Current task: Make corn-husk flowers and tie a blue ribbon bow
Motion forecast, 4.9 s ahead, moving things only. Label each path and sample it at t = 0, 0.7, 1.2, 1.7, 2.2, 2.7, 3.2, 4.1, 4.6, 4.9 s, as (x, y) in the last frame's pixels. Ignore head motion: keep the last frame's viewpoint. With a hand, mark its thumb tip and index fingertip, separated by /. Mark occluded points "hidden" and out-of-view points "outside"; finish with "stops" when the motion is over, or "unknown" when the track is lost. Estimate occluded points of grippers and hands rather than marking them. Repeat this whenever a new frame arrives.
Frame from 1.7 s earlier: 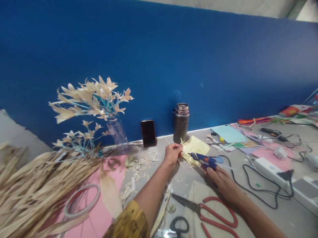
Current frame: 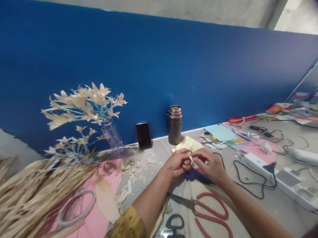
small corn-husk flower: (191, 159) (189, 154) (179, 163) (180, 163) (181, 165) (181, 164) (181, 166) (184, 170) stops
left hand: (194, 155)/(189, 152) (191, 151)/(186, 152) (178, 165)/(177, 168) (183, 168)/(180, 172) (185, 170)/(182, 173) (185, 170)/(182, 176) (184, 172)/(182, 180) (182, 174)/(186, 178) (184, 176)/(185, 175) (183, 175)/(186, 180)
right hand: (194, 157)/(190, 157) (199, 154)/(199, 158) (190, 163)/(186, 163) (187, 162)/(182, 159) (188, 162)/(184, 161) (189, 164)/(184, 162) (189, 165)/(183, 162) (189, 167)/(187, 161) (189, 168)/(187, 165) (189, 169)/(188, 166)

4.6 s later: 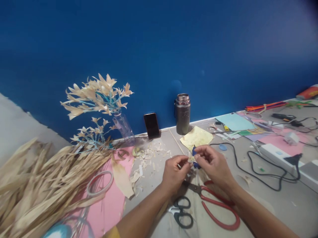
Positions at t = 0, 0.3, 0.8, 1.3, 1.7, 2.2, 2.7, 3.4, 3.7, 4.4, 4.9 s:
small corn-husk flower: (191, 159) (192, 159) (190, 156) (183, 151) (184, 154) (181, 153) (183, 154) stops
left hand: (191, 163)/(192, 162) (190, 162)/(193, 167) (190, 157)/(191, 166) (183, 152)/(184, 160) (184, 154)/(186, 163) (182, 151)/(184, 159) (186, 152)/(187, 162) (181, 155)/(180, 153) (182, 154)/(183, 154) (181, 155)/(183, 153) (182, 154)/(183, 156)
right hand: (196, 156)/(195, 153) (196, 157)/(195, 154) (197, 154)/(196, 153) (188, 150)/(186, 150) (187, 151)/(185, 155) (190, 150)/(187, 151) (185, 156)/(187, 160) (186, 153)/(190, 158) (187, 152)/(189, 158) (185, 155)/(188, 160) (185, 154)/(186, 160)

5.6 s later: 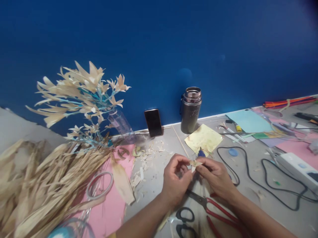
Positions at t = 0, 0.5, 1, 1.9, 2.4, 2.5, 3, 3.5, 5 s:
left hand: (192, 170)/(188, 163) (196, 170)/(194, 166) (194, 169)/(193, 165) (196, 171)/(195, 174) (192, 168)/(194, 172) (189, 167)/(193, 171) (187, 166)/(190, 170) (184, 163)/(188, 166) (184, 164)/(185, 166)
right hand: (195, 164)/(193, 170) (195, 166)/(193, 173) (194, 165)/(198, 175) (192, 168)/(197, 176) (194, 170)/(195, 176) (194, 170)/(193, 175) (193, 171)/(192, 177) (196, 166)/(192, 164) (197, 161)/(199, 169)

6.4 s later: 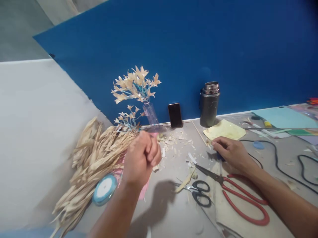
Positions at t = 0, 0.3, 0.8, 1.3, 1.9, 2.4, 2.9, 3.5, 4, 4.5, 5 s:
small corn-husk flower: (209, 143) (209, 146) (207, 147) (206, 147) (206, 145) (198, 164) (198, 165) (197, 165) (188, 160) (189, 161) (194, 167)
left hand: (150, 130)/(148, 152) (159, 169)/(162, 175) (137, 183)/(140, 186) (137, 175)/(138, 180) (164, 140)/(160, 150) (195, 166)/(198, 163) (193, 166)/(195, 171) (194, 170)/(197, 165) (181, 162)/(182, 166) (184, 164)/(187, 169) (191, 168)/(195, 172)
right hand: (213, 143)/(213, 148) (212, 144)/(212, 149) (211, 147)/(211, 151) (210, 147)/(209, 151) (208, 143)/(212, 154) (200, 159)/(202, 168) (199, 160)/(199, 167) (202, 160)/(204, 167) (202, 155)/(202, 164) (202, 157)/(201, 165) (197, 165)/(201, 174)

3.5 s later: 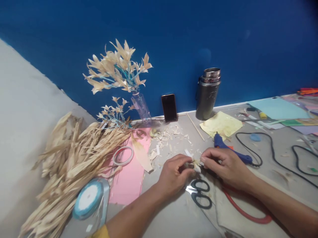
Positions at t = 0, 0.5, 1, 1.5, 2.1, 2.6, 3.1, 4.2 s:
small corn-husk flower: (197, 164) (186, 158) (187, 160) (193, 166) (202, 125) hidden hidden (196, 111)
left hand: (193, 169)/(196, 164) (178, 161)/(179, 166) (182, 164)/(185, 169) (189, 167)/(194, 171) (171, 149)/(174, 163) (171, 158)/(174, 161) (173, 154)/(177, 154) (183, 162)/(186, 160)
right hand: (203, 159)/(205, 167) (203, 153)/(202, 163) (202, 155)/(201, 164) (197, 165)/(201, 174) (207, 124)/(208, 132) (203, 129)/(197, 132) (187, 153)/(191, 162) (196, 112)/(202, 114)

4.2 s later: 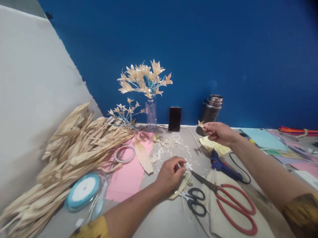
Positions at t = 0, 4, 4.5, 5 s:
black-handled scissors: (193, 200) hidden (181, 164) (189, 158)
roll of light blue ribbon: (83, 191) (84, 192) (78, 189) (93, 189)
left hand: (184, 168)/(186, 168) (131, 165)/(136, 163) (124, 159)/(127, 160) (148, 124)/(148, 128)

